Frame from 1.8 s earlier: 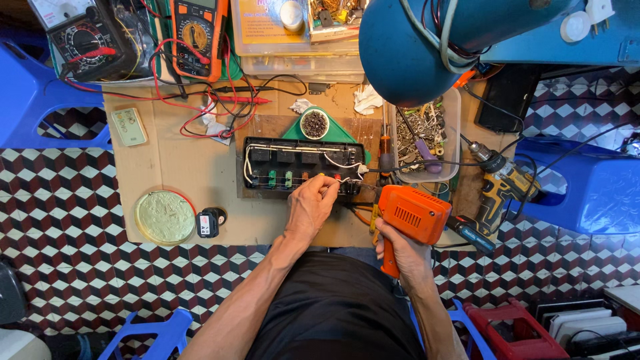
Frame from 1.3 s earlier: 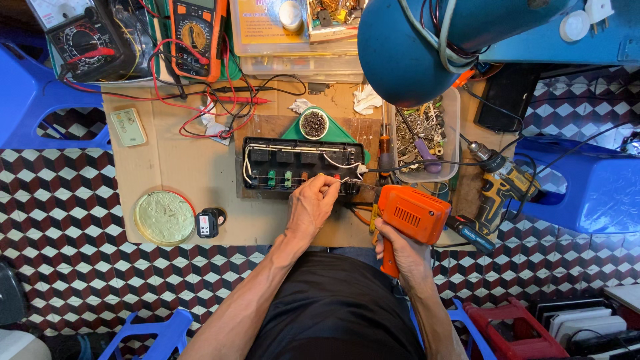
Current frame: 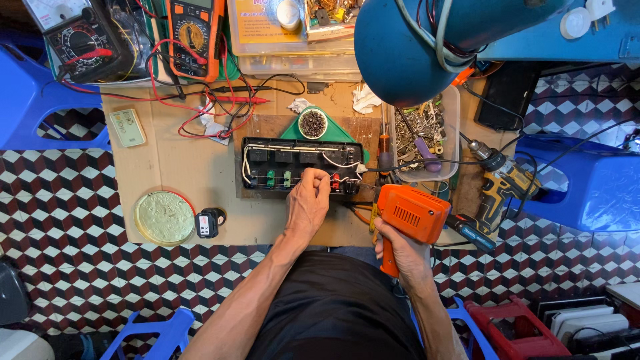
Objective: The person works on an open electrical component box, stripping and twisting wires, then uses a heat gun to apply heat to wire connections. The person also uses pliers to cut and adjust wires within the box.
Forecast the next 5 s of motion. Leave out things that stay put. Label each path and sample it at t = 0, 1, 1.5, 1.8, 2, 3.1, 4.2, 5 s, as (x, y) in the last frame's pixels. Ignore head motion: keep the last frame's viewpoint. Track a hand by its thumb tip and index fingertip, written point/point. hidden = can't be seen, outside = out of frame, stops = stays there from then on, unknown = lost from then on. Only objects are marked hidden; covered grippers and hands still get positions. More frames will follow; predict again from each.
orange soldering gun: (408, 217) (430, 222) (454, 228) (454, 165) (446, 140) (411, 135) stops
black electrical component box: (301, 166) (301, 166) (301, 166) (301, 166) (301, 166) (301, 166) (293, 176) (315, 182)
thin silver solder wire: (335, 179) (337, 179) (338, 179) (326, 209) (317, 212) (320, 218) hidden hidden
left hand: (325, 178)/(322, 179) (326, 179)/(323, 179) (327, 179)/(324, 179) (314, 203)/(315, 206) (305, 210)/(307, 216) (289, 230)/(291, 221) (242, 202)/(241, 190) (287, 223)/(276, 201)
right hand: (379, 222)/(379, 221) (395, 222)/(396, 218) (419, 226)/(427, 219) (443, 185)/(475, 174) (435, 162)/(466, 153) (350, 218)/(353, 213) (352, 182)/(352, 173) (353, 180)/(354, 172)

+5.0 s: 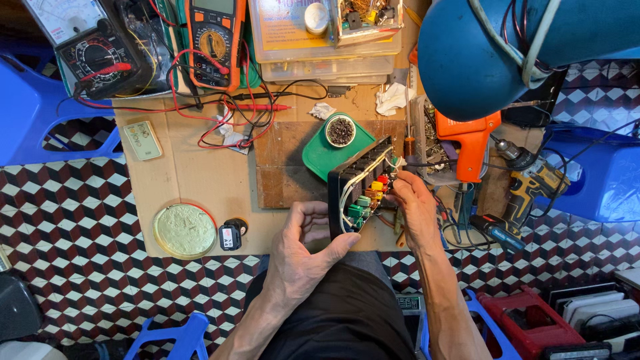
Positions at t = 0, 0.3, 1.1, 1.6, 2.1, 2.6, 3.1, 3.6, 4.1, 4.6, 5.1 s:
black electrical component box: (363, 187) (359, 188) (350, 197) (352, 202) (351, 204) (353, 208) (352, 208) (345, 194) (326, 166) stops
left hand: (353, 239)/(333, 213) (342, 244)/(325, 220) (321, 258)/(309, 234) (319, 260)/(308, 240) (323, 262)/(319, 230) (323, 263)/(321, 229) (325, 263)/(323, 232) (309, 239)/(305, 215) (277, 194)/(272, 182) stops
right hand: (398, 181)/(394, 171) (398, 181)/(394, 171) (392, 174)/(402, 164) (391, 176)/(402, 164) (390, 177)/(403, 167) (392, 175)/(402, 167) (394, 173)/(402, 165) (393, 171)/(402, 164) (409, 175)/(401, 170) (418, 221)/(412, 214) (461, 216)/(447, 215)

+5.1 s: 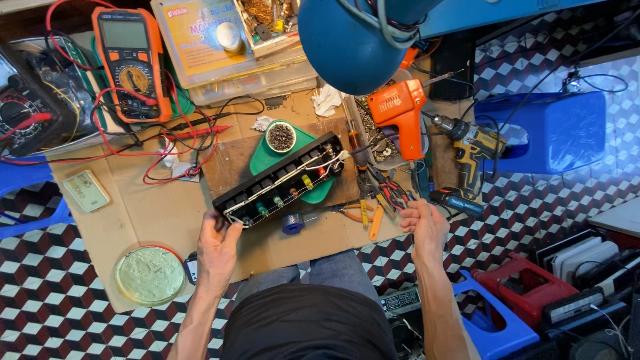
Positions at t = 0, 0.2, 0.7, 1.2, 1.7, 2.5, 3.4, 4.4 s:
black electrical component box: (280, 181) (289, 180) (295, 188) (292, 188) (293, 191) (294, 185) (301, 180) (294, 191)
short looped white wire: hidden hidden hidden hidden (431, 146) (392, 142) (393, 137) (398, 150)
left hand: (238, 223)/(231, 207) (251, 224)/(244, 209) (259, 235)/(249, 224) (253, 230)/(245, 222) (247, 224)/(237, 213) (246, 222)/(236, 210) (251, 222)/(237, 207) (252, 228)/(240, 217)
right hand: (421, 202)/(410, 204) (411, 182)/(405, 182) (404, 162)/(401, 165) (410, 178)/(401, 177) (395, 157)/(384, 157) (360, 161)/(360, 157) (360, 153)/(358, 152) (363, 161)/(360, 159)

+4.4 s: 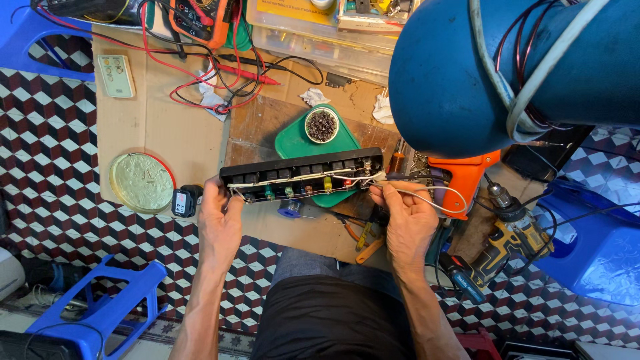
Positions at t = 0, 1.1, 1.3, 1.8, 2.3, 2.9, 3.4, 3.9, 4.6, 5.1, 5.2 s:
short looped white wire: (434, 196) (430, 203) (430, 203) (430, 206) (426, 203) (429, 204) (427, 205) (425, 197) (428, 182) (428, 181) (437, 181)
left hand: (240, 194)/(234, 175) (245, 196)/(239, 179) (245, 195)/(239, 179) (245, 195)/(242, 182) (246, 193)/(241, 175) (246, 195)/(240, 176) (243, 195)/(239, 179) (237, 206)/(239, 184) (245, 218)/(238, 179) (262, 224)/(245, 175) (256, 220)/(241, 172)
right hand: (389, 187)/(388, 182) (387, 190)/(387, 184) (386, 190)/(387, 184) (390, 192)/(390, 187) (394, 192)/(392, 186) (392, 190)/(391, 185) (387, 191)/(386, 184) (386, 184)/(386, 180) (389, 173)/(388, 168) (390, 171)/(389, 168) (403, 169)/(395, 168)

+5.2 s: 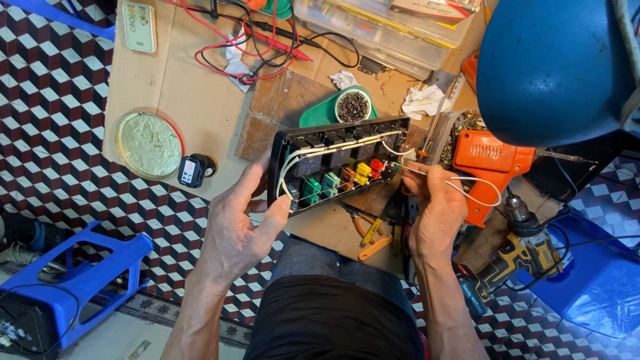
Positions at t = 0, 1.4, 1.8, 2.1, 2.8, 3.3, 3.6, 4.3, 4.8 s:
black electrical component box: (339, 165) (346, 169) (345, 172) (356, 191) (355, 200) (353, 198) (351, 197) (325, 164) (326, 159)
short looped white wire: (467, 187) (413, 148) (422, 155) (420, 164) (421, 164) (420, 164) (420, 163) (422, 166) (420, 170)
left hand: (286, 200)/(276, 148) (297, 210)/(290, 155) (297, 221)/(289, 165) (311, 259)/(297, 206) (307, 272)/(302, 230) (304, 270)/(298, 228) (303, 269)/(297, 226) (259, 195)/(257, 169) (258, 175)/(257, 147)
right hand: (434, 171)/(424, 168) (392, 174)/(395, 167) (401, 176)/(397, 176) (401, 181)/(391, 179) (395, 181)/(391, 178) (394, 180)/(390, 178) (392, 178)/(389, 177) (397, 181)/(390, 179) (389, 185)/(389, 185)

